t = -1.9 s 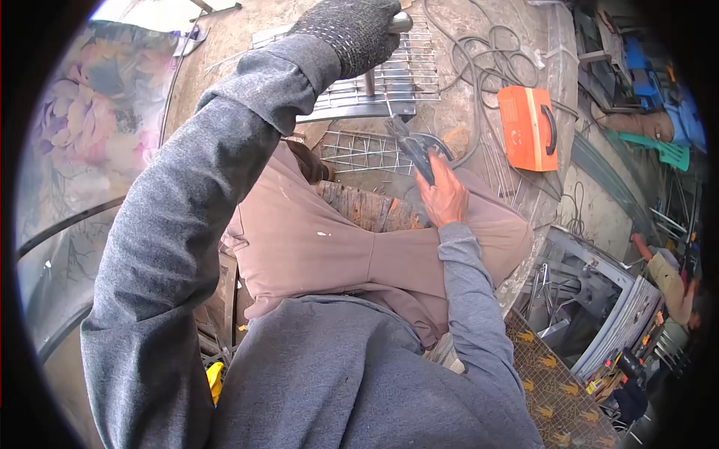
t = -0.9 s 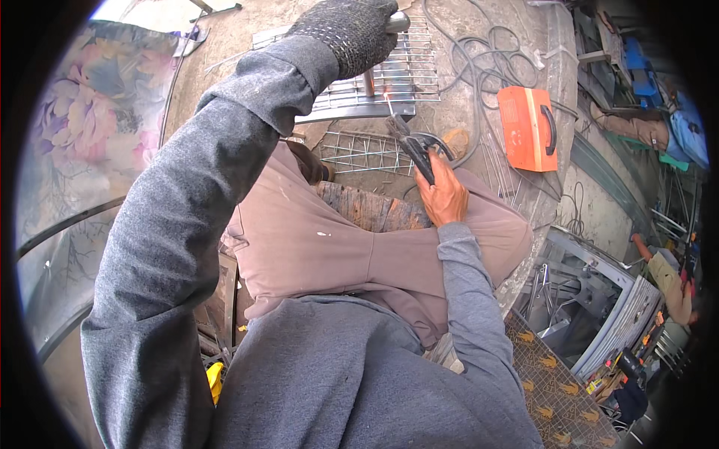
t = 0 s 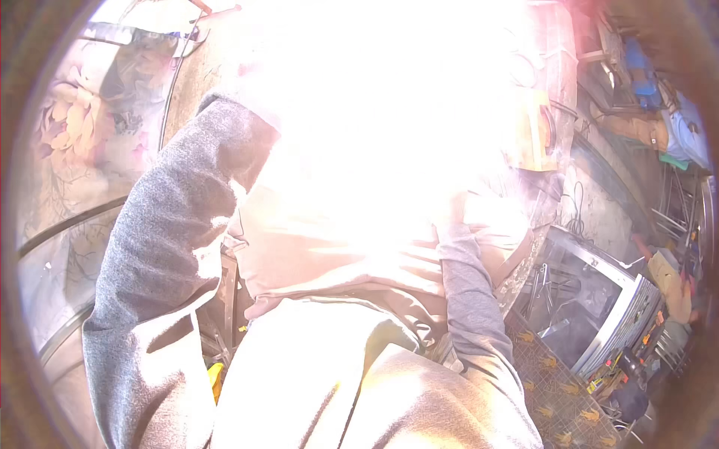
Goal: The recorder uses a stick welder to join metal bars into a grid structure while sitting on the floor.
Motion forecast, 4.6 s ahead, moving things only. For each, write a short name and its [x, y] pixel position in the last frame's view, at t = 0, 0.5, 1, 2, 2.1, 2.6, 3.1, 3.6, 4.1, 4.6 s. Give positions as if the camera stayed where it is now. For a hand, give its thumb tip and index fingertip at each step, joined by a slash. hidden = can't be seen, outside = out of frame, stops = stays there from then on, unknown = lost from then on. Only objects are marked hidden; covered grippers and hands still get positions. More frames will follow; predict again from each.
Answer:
black welding electrode holder: [418, 153] [421, 149] [417, 162] [392, 151] [392, 151] [392, 151] [393, 151] [401, 159] [393, 151] [394, 150]
T-shaped metal pipe tool: [391, 38] [372, 78] [374, 77] [373, 78] [372, 78] [372, 78] [374, 77] [410, 20] [373, 77] [374, 76]
right hand: [417, 173]/[429, 153] [422, 169]/[436, 152] [416, 182]/[431, 165] [403, 173]/[411, 152] stops

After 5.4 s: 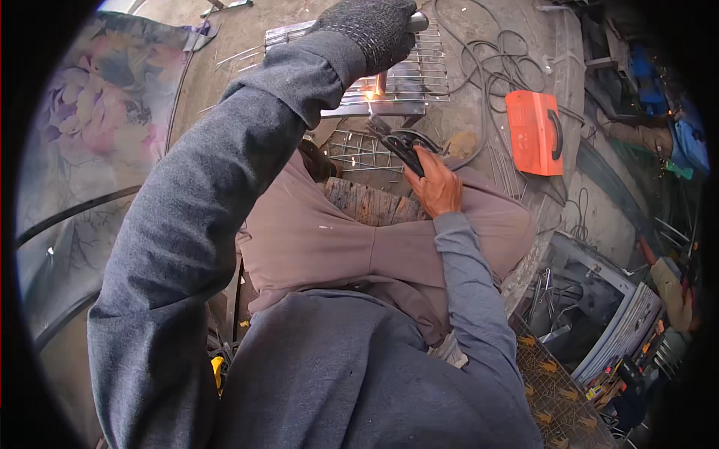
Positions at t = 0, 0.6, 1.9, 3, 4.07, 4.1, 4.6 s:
black welding electrode holder: [400, 148] [399, 148] [403, 146] hidden [487, 140] [485, 139] [478, 139]
T-shaped metal pipe tool: [382, 77] [382, 78] [381, 78] hidden [412, 72] [410, 89] [392, 139]
left hand: [406, 34]/[394, 23] [406, 35]/[397, 23] [405, 32]/[392, 22] [403, 33]/[392, 22] [423, 99]/[411, 70] [420, 120]/[410, 92] [386, 205]/[394, 197]
right hand: [407, 170]/[417, 147] [407, 170]/[416, 150] [408, 166]/[419, 147] [408, 170]/[419, 153] [469, 157]/[468, 161] [468, 156]/[467, 161] [462, 155]/[459, 161]

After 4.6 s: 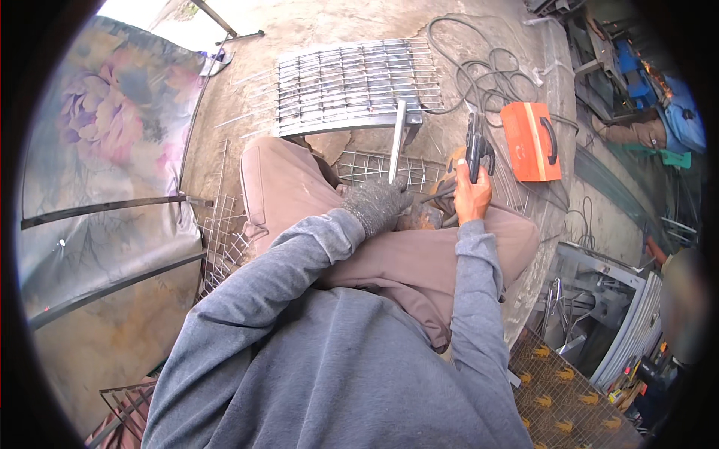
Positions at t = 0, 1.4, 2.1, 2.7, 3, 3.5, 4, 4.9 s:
T-shaped metal pipe tool: [397, 152] [400, 173] stops
left hand: [393, 210]/[400, 203] [249, 146]/[244, 113] [257, 136]/[251, 120] [256, 137]/[253, 116] [255, 134]/[252, 116] [259, 142]/[254, 134] [253, 138]/[251, 133] [257, 147]/[251, 142]

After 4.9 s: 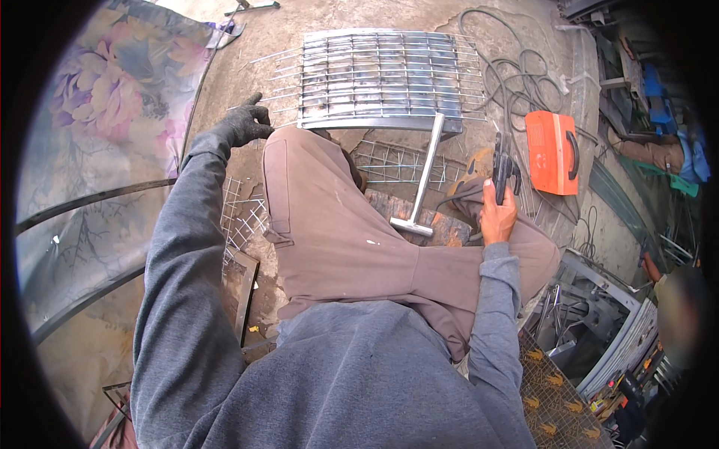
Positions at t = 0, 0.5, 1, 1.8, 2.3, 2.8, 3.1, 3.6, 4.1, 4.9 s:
left hand: [270, 134]/[263, 128] [268, 130]/[266, 117] [269, 137]/[264, 128] [270, 135]/[264, 126] [267, 125]/[266, 116] [264, 129]/[264, 123] [265, 129]/[265, 122] [264, 128]/[263, 121] [260, 124]/[256, 118] [265, 123]/[263, 112]

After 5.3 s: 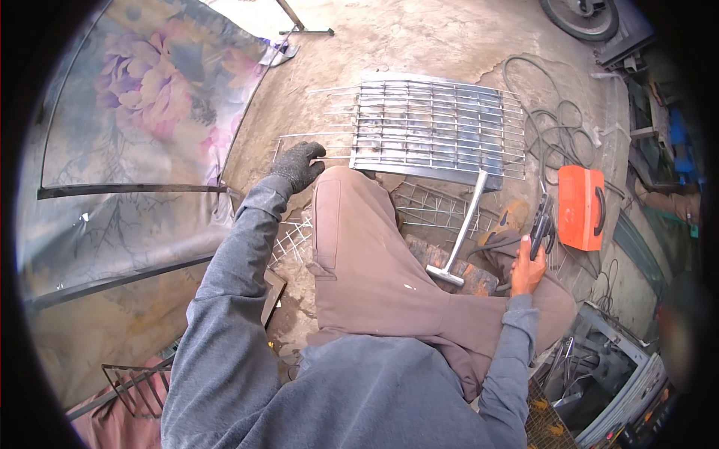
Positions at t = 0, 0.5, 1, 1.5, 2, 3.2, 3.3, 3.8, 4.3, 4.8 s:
left hand: [321, 165]/[321, 153] [319, 167]/[314, 158] [319, 171]/[313, 169] [317, 171]/[314, 165] [313, 161]/[313, 155] [311, 159]/[312, 148] [310, 158]/[312, 149] [313, 148]/[312, 146] [310, 158]/[311, 149] [312, 155]/[313, 147]

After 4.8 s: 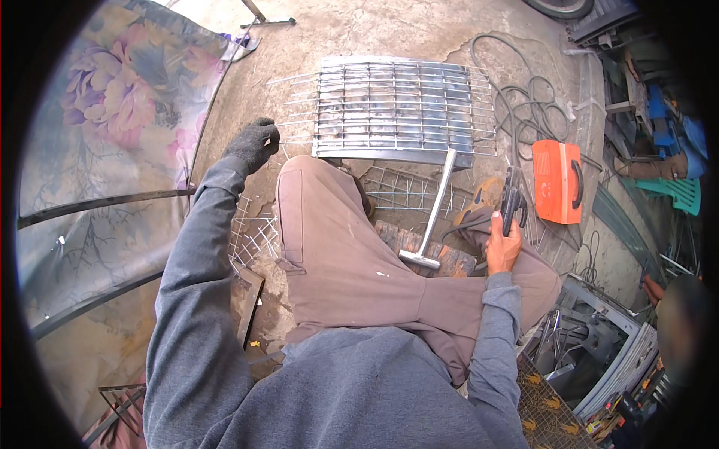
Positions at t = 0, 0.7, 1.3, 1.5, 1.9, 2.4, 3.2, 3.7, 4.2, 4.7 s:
black welding electrode holder: [511, 201] [511, 202] [510, 201] [511, 202] [510, 202] [510, 202] [506, 196] [506, 192] [531, 200] [530, 198]
T-shaped metal pipe tool: [437, 209] [437, 209] [437, 209] [437, 209] [437, 209] [437, 209] [437, 209] [435, 201] [436, 202] [361, 119]
left hand: [274, 148]/[275, 139] [275, 137]/[272, 132] [272, 152]/[268, 143] [273, 152]/[272, 145] [271, 152]/[272, 144] [272, 152]/[273, 140] [387, 226]/[395, 203] [420, 258]/[430, 247] [415, 255]/[418, 244] [348, 124]/[323, 98]
right hand: [496, 214]/[495, 220] [496, 214]/[495, 221] [495, 213]/[494, 220] [496, 214]/[495, 221] [495, 213]/[494, 221] [496, 214]/[494, 223] [492, 211]/[492, 219] [492, 206]/[491, 212] [513, 207]/[507, 213] [512, 207]/[507, 212]

